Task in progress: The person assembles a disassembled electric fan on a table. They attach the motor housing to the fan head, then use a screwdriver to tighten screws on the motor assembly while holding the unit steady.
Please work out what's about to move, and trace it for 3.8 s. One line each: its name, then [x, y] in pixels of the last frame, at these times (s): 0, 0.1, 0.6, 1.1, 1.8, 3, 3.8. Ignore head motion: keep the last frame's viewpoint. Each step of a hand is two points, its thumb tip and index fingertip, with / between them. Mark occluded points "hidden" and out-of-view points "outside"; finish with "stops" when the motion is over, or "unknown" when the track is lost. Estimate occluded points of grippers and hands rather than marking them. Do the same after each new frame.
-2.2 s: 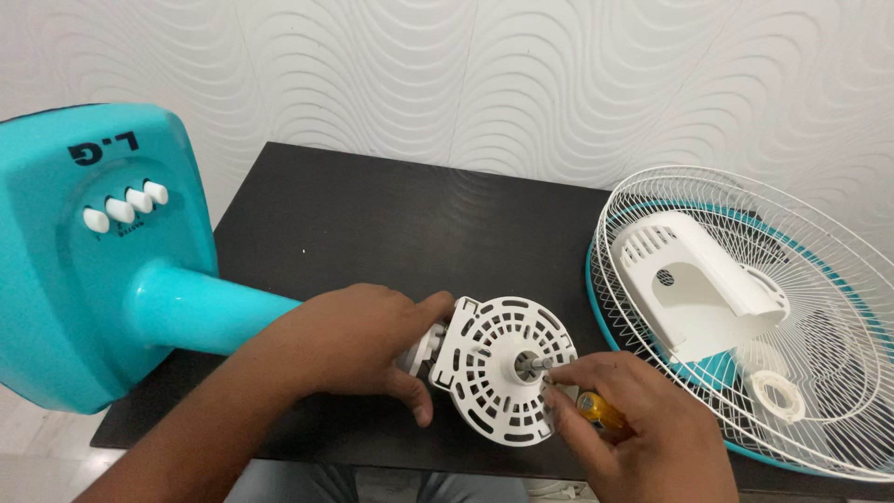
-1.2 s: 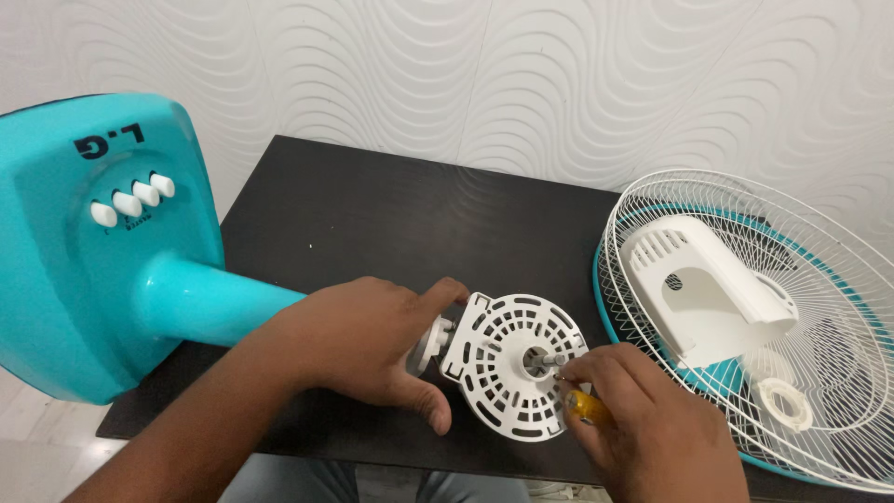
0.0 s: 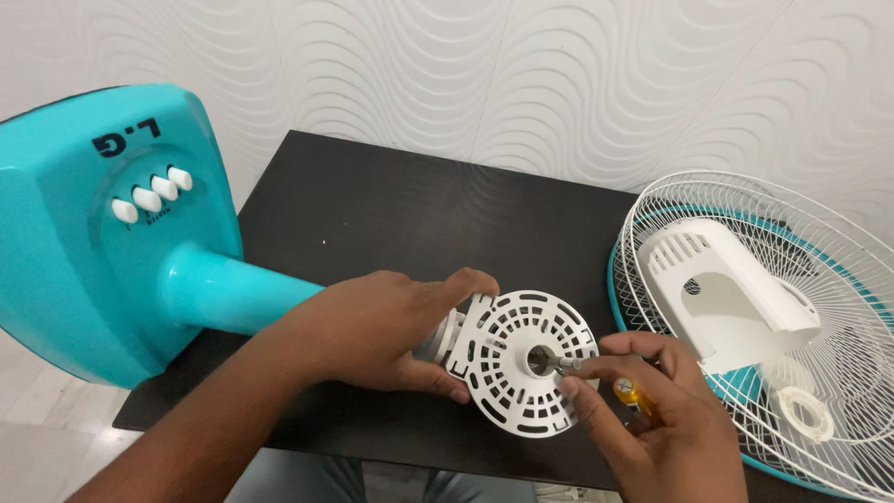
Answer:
yellow-handled screwdriver: [633, 397] [632, 404] [651, 416] [649, 415] [642, 411] [626, 419] [618, 404]
left hand: [464, 402]/[490, 290] [459, 403]/[489, 289] [461, 401]/[496, 282] [454, 401]/[494, 285] [448, 402]/[493, 288] [448, 394]/[504, 291] [450, 396]/[489, 272]
right hand: [571, 395]/[578, 381] [568, 391]/[576, 383] [567, 386]/[608, 356] [568, 391]/[587, 360] [564, 389]/[583, 364] [570, 388]/[589, 352] [571, 391]/[579, 352]

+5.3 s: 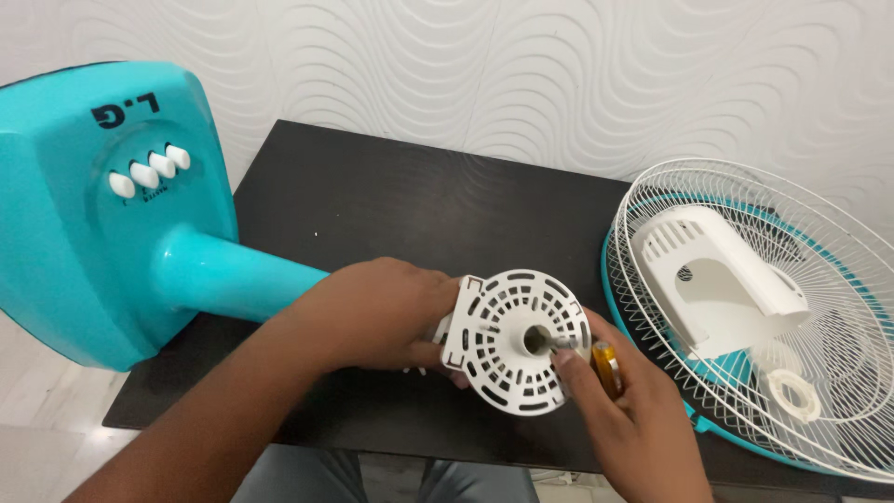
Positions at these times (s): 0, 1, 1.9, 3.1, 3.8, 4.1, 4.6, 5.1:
teal fan stand with motor: [212, 274] [213, 268] [249, 246] [219, 246] [224, 240] [235, 235] [234, 244] [228, 252]
round white slotted motor cover: [518, 341] [512, 320] [502, 305] [489, 335] [493, 332] [498, 329] [513, 322] [518, 332]
yellow-handled screwdriver: [606, 369] [593, 386] [576, 334] [564, 394] [575, 382] [581, 375] [582, 386] [586, 412]
left hand: [454, 367]/[465, 312] [453, 372]/[450, 315] [443, 353]/[429, 321] [423, 393]/[414, 314] [426, 377]/[431, 297] [427, 373]/[437, 297] [447, 347]/[454, 278] [449, 368]/[453, 291]
right hand: [559, 350]/[567, 313] [565, 384]/[544, 318] [554, 334]/[545, 309] [535, 387]/[522, 335] [545, 374]/[524, 335] [546, 376]/[527, 336] [582, 380]/[549, 324] [579, 399]/[552, 334]

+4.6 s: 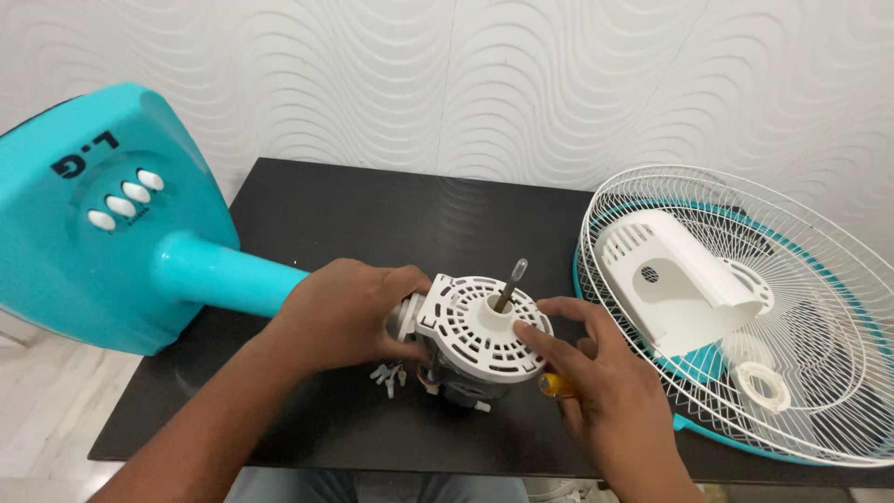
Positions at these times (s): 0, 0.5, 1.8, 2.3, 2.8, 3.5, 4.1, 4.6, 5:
teal fan stand with motor: [212, 274] [206, 282] [205, 268] [205, 270] [199, 275] [202, 281] [205, 268] [190, 258] [146, 240]
round white slotted motor cover: [487, 327] [492, 337] [482, 328] [482, 330] [485, 334] [481, 344] [458, 384] [427, 411] [345, 380]
yellow-handled screwdriver: [557, 384] [563, 409] [588, 410] [578, 376] [584, 368] [573, 376] [533, 429] [530, 419] [527, 409]
left hand: [425, 357]/[429, 289] [428, 377]/[427, 302] [428, 331]/[441, 241] [418, 331]/[442, 244] [420, 343]/[438, 244] [417, 332]/[430, 255] [402, 322]/[401, 310] [379, 321]/[360, 315] [294, 288]/[269, 286]
right hand: [559, 379]/[520, 326] [558, 398]/[523, 335] [540, 390]/[564, 300] [523, 354]/[531, 342] [520, 337]/[533, 329] [521, 350]/[527, 340] [498, 399]/[517, 384] [466, 436]/[490, 421] [408, 413]/[433, 403]

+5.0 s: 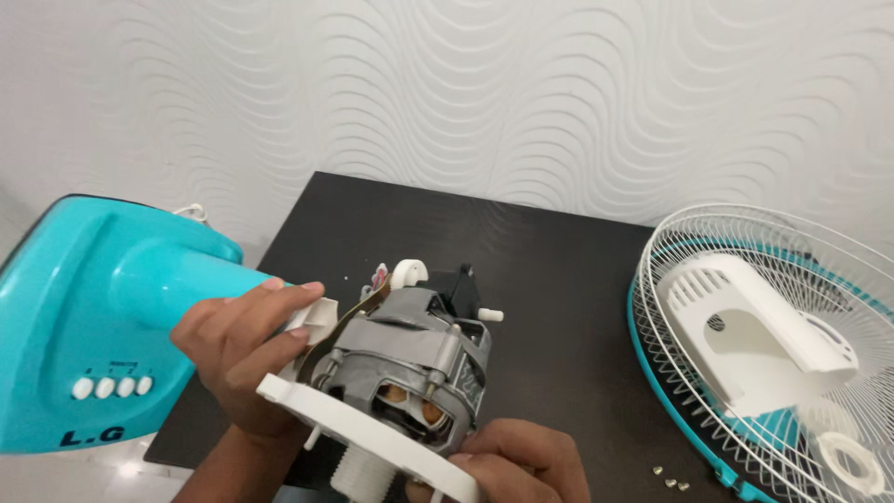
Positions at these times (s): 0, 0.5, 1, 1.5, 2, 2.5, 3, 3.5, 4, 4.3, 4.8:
teal fan stand with motor: [170, 286] [185, 296] [224, 319] [234, 312] stops
round white slotted motor cover: [370, 442] [456, 385] [528, 388] [516, 348] stops
yellow-handled screwdriver: [572, 480] [569, 470] [622, 445] [598, 433] [601, 382] [595, 388] [597, 387] [593, 382] [596, 386] [599, 386] [593, 392]
left hand: [320, 339]/[293, 337] [406, 333]/[370, 311] [451, 366]/[443, 347] [447, 384]/[437, 321] [439, 401]/[439, 322] [439, 399]/[437, 320] [440, 400]/[437, 320] [441, 397]/[462, 279] [441, 399]/[461, 279] [442, 399]/[460, 284] [448, 389]/[458, 291]
right hand: [437, 475]/[465, 467] [512, 405]/[553, 381] [566, 406]/[573, 386] [586, 428]/[558, 352] [573, 378]/[561, 345] [574, 392]/[554, 351] [581, 395]/[554, 352] [573, 387]/[554, 348] [582, 393]/[554, 347] [572, 390]/[553, 350] [576, 403]/[552, 344]

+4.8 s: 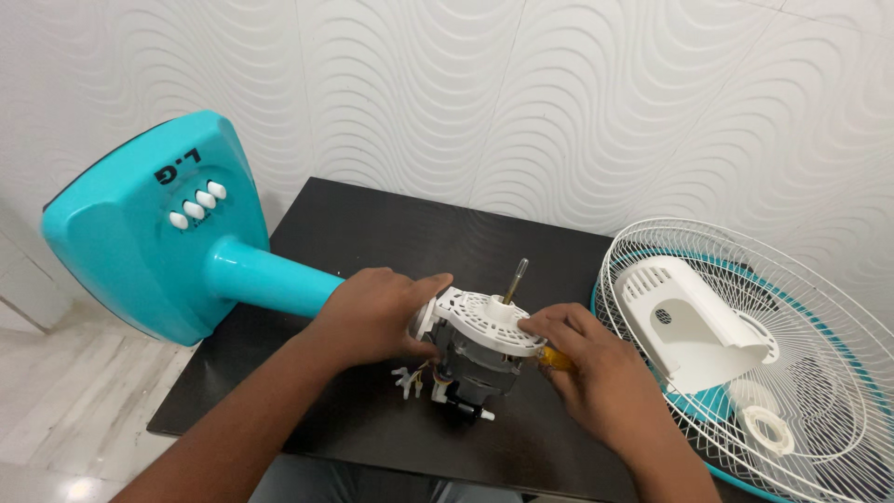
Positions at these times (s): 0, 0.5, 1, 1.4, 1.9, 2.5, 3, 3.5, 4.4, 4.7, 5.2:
yellow-handled screwdriver: [555, 359] [553, 373] [548, 379] [547, 376] [566, 371] [587, 286] [560, 280] [553, 279] [538, 283] [537, 282] [544, 288]
left hand: [433, 359]/[445, 276] [440, 355]/[444, 271] [426, 336]/[434, 258] [430, 342]/[454, 255] [437, 336]/[445, 248] [432, 338]/[443, 249] [435, 335]/[443, 250] [434, 334]/[441, 250] [435, 337]/[440, 249] [436, 335]/[442, 249] [434, 337]/[453, 269]
right hand: [540, 369]/[523, 319] [542, 385]/[526, 322] [536, 386]/[514, 319] [531, 383]/[511, 323] [550, 371]/[539, 300] [601, 273]/[597, 249] [577, 269]/[563, 237] [566, 270]/[552, 234] [539, 276]/[553, 227] [543, 279]/[549, 234] [556, 282]/[554, 237]

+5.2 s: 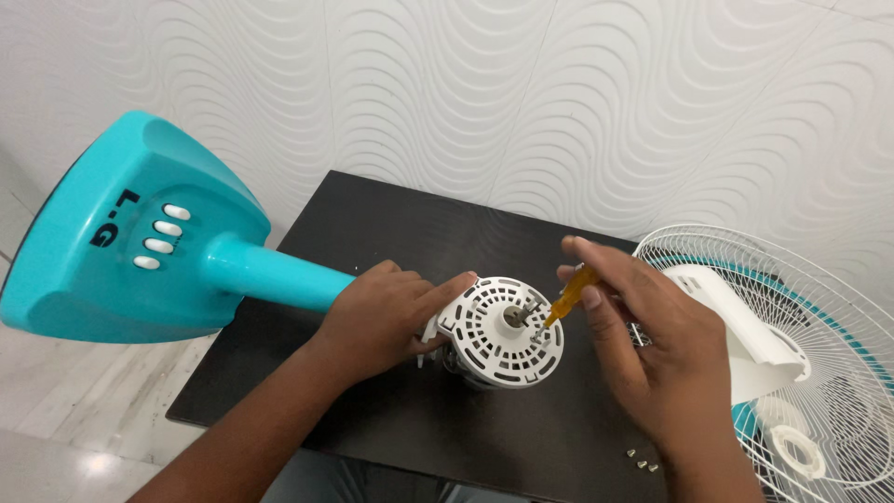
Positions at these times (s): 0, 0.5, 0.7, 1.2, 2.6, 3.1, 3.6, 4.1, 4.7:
teal fan stand with motor: [257, 271] [258, 270] [265, 270] [281, 279] [278, 288] [280, 288] [269, 296] [262, 300] [261, 294]
round white slotted motor cover: [503, 331] [503, 331] [514, 335] [534, 344] [540, 344] [538, 366] [538, 368] [536, 368] [533, 363]
yellow-handled screwdriver: [567, 299] [563, 300] [577, 302] [604, 317] [610, 322] [615, 337] [627, 331] [647, 415] [643, 410]
left hand: [447, 342]/[469, 273] [447, 343]/[472, 277] [454, 351]/[479, 280] [479, 355]/[495, 283] [487, 408]/[504, 295] [482, 424]/[492, 307] [477, 419]/[451, 339] [477, 396]/[458, 334] [492, 419]/[498, 310]
right hand: [580, 293]/[580, 246] [570, 291]/[582, 240] [566, 292]/[593, 253] [611, 309]/[629, 263] [614, 318]/[640, 290] [629, 331]/[657, 303] [619, 322]/[646, 284] [575, 401]/[625, 328] [591, 395]/[653, 348]

